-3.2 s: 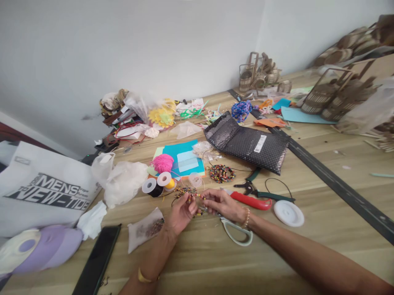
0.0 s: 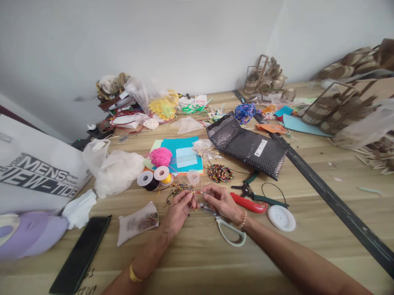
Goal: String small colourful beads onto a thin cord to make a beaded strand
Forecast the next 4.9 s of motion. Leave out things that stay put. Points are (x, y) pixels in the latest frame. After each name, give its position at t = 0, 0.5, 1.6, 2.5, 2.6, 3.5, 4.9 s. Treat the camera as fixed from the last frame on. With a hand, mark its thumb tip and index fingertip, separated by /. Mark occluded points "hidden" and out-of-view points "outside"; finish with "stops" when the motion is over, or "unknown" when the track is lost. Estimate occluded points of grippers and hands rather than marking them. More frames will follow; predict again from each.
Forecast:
multicoloured beaded strand: (196, 201) (197, 203) (201, 200) (203, 196) (203, 196) (199, 200) (197, 203)
left hand: (194, 195)/(194, 197) (193, 194)/(194, 197) (199, 199)/(200, 201) (196, 199)/(198, 199) (197, 199)/(198, 199) (195, 196)/(196, 198) (194, 195)/(194, 196)
right hand: (203, 196)/(202, 196) (202, 195)/(199, 201) (205, 189)/(205, 193) (208, 186)/(207, 190) (207, 186)/(207, 190) (205, 191)/(204, 193) (200, 200)/(199, 199)

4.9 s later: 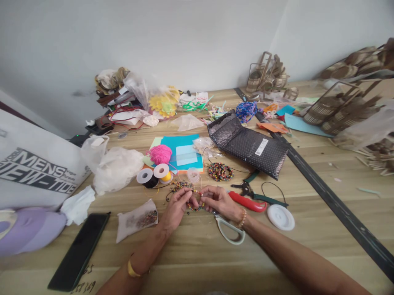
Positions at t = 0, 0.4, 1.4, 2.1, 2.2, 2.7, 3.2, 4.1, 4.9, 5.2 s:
multicoloured beaded strand: (196, 201) (198, 202) (202, 200) (202, 200) (205, 203) (201, 199) (197, 197) (198, 203) stops
left hand: (193, 193)/(194, 194) (196, 195)/(196, 202) (201, 203)/(197, 203) (200, 199)/(200, 205) (206, 208)/(204, 212) (200, 200)/(199, 205) (194, 194)/(196, 197) (197, 198)/(197, 204) (198, 200)/(198, 203) (198, 201)/(198, 205)
right hand: (200, 198)/(198, 197) (201, 197)/(201, 196) (201, 195)/(201, 195) (203, 191)/(206, 204) (203, 192)/(205, 202) (202, 193)/(205, 202) (200, 197)/(199, 192) (199, 198)/(200, 200) (200, 198)/(202, 201) (199, 200)/(199, 202)

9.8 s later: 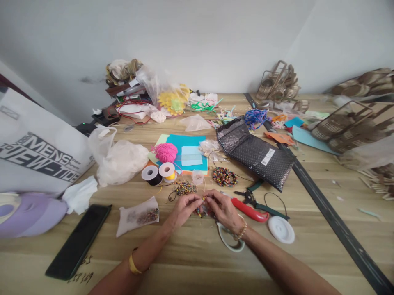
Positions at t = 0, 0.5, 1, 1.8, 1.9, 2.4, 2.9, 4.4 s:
multicoloured beaded strand: (203, 206) (202, 204) (219, 185) (232, 182) (232, 180) (231, 180) (225, 178) (229, 177)
left hand: (205, 200)/(202, 210) (201, 199)/(201, 193) (193, 192)/(195, 190) (183, 196)/(186, 196) (183, 196)/(186, 196) (183, 197)/(186, 196) (180, 196)/(183, 196) (191, 208)/(184, 185)
right hand: (207, 198)/(202, 200) (209, 198)/(203, 197) (226, 184)/(222, 184) (240, 179)/(237, 178) (237, 182)/(232, 179) (237, 177)/(235, 178) (230, 183)/(223, 172) (211, 220)/(202, 208)

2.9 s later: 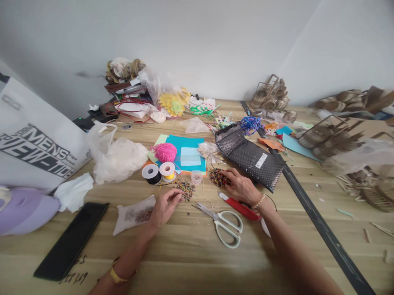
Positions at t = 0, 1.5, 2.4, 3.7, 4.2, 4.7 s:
pile of small loose colourful beads: (185, 190) (187, 190) (187, 191) (190, 194) (190, 199) (189, 201)
left hand: (181, 195)/(183, 195) (190, 207)/(184, 184) (184, 191)/(185, 177) (187, 191)/(193, 180) (188, 202)/(196, 187) (183, 207)/(191, 192)
right hand: (227, 184)/(222, 173) (209, 218)/(202, 206) (191, 209)/(188, 191) (190, 209)/(187, 191) (192, 205)/(189, 191) (191, 209)/(187, 190)

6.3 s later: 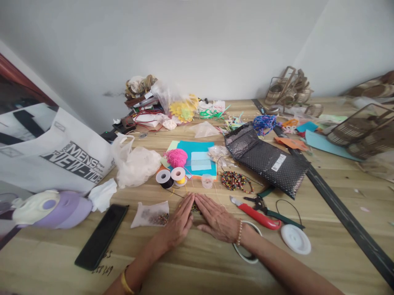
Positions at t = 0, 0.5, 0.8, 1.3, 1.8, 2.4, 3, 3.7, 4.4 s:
thin yellow cord: hidden (209, 196) (210, 197) (212, 198) (214, 198) (213, 200) (219, 200) (223, 199) (217, 197)
left hand: (190, 215)/(195, 196) (191, 211)/(196, 194) (201, 213)/(201, 193) (200, 216)/(202, 197) (197, 209)/(201, 198) (190, 201)/(196, 202) (203, 204)/(210, 197) (216, 203)/(219, 206) (213, 203)/(217, 200)
right hand: (198, 228)/(194, 199) (210, 205)/(202, 197) (209, 204)/(206, 205) (205, 208)/(200, 206) (218, 198)/(216, 201) (219, 206)/(220, 210) (223, 200)/(227, 202) (232, 190)/(234, 188) (221, 202)/(220, 207)

